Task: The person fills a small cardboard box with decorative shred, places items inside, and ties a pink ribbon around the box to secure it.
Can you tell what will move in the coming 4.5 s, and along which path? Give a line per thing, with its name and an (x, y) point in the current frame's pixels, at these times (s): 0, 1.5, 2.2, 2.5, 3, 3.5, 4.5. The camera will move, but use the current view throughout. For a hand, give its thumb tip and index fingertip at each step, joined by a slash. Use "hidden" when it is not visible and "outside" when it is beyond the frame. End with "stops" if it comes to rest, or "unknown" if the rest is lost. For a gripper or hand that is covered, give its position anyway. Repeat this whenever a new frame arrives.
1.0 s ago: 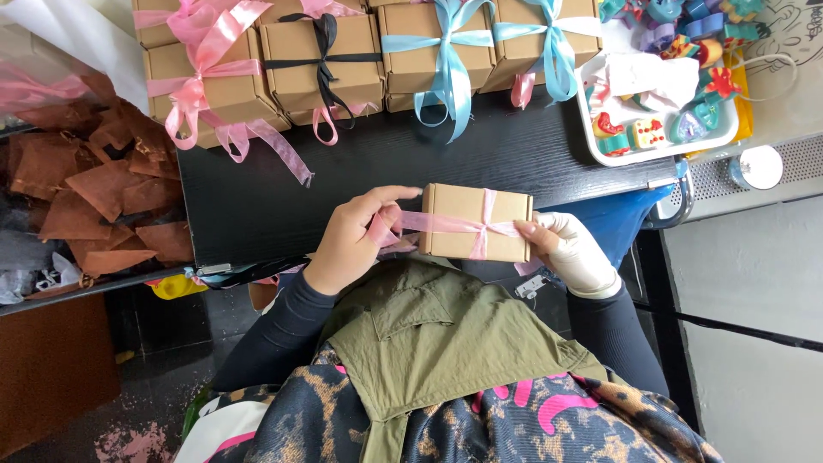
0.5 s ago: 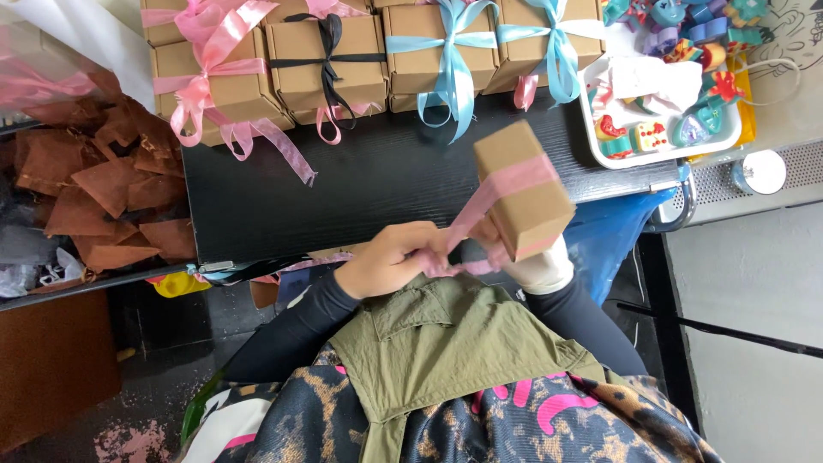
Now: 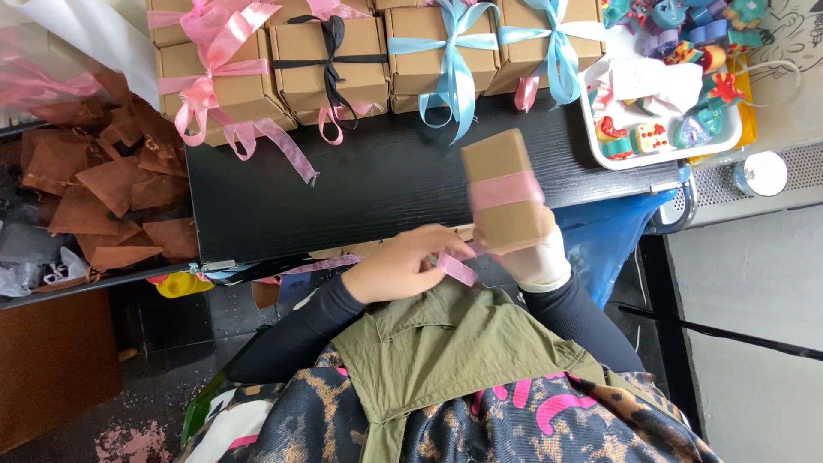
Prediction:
small brown cardboard box: (505, 192) (435, 202) (437, 210) (437, 210) (435, 207) (441, 203) (445, 192)
sheer pink ribbon: (499, 195) (439, 201) (434, 204) (433, 209) (438, 206) (439, 199) (443, 185)
left hand: (443, 258)/(461, 248) (422, 209)/(392, 171) (349, 162)/(356, 126) (362, 169)/(355, 154) (410, 201)/(409, 197) (430, 183)/(423, 175) (445, 192)/(434, 193)
right hand: (529, 199)/(501, 199) (473, 172)/(467, 196) (474, 180)/(467, 206) (474, 181)/(475, 209) (475, 178)/(465, 203) (475, 195)/(488, 218) (460, 218)/(461, 196)

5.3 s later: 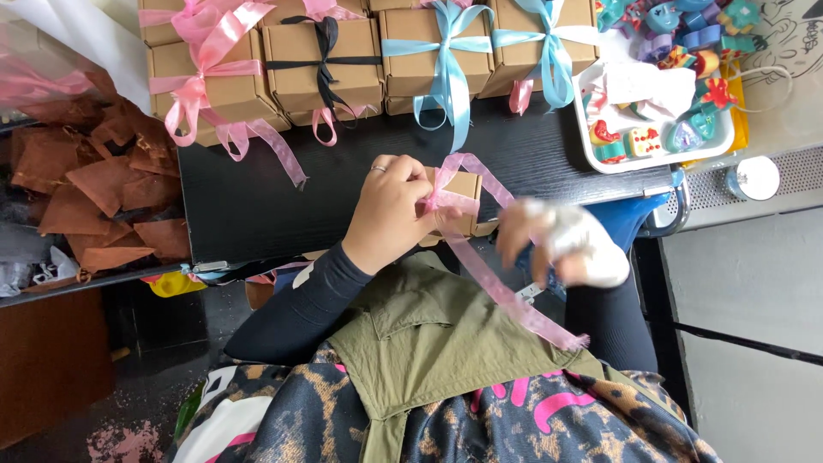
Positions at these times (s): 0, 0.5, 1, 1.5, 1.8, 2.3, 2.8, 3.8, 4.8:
small brown cardboard box: (440, 202) (421, 201) (420, 204) (439, 203) (442, 206) (432, 205) (434, 204) (428, 200) (436, 209)
sheer pink ribbon: (441, 201) (425, 204) (419, 208) (434, 207) stops
left hand: (459, 216)/(421, 205) (414, 227)/(417, 180) (409, 243)/(383, 206) (376, 228)/(384, 225) (386, 249)/(391, 246) (418, 215)/(450, 202) (433, 212)/(427, 211) (421, 214)/(438, 174) (435, 208)/(425, 183)
right hand: (559, 286)/(551, 287) (460, 236)/(470, 237) (441, 201)/(455, 159) (470, 194)/(462, 179) (471, 213)/(441, 204) (468, 217)/(456, 210) (469, 213)/(453, 204) (426, 242)/(450, 246) (443, 221)/(446, 200)

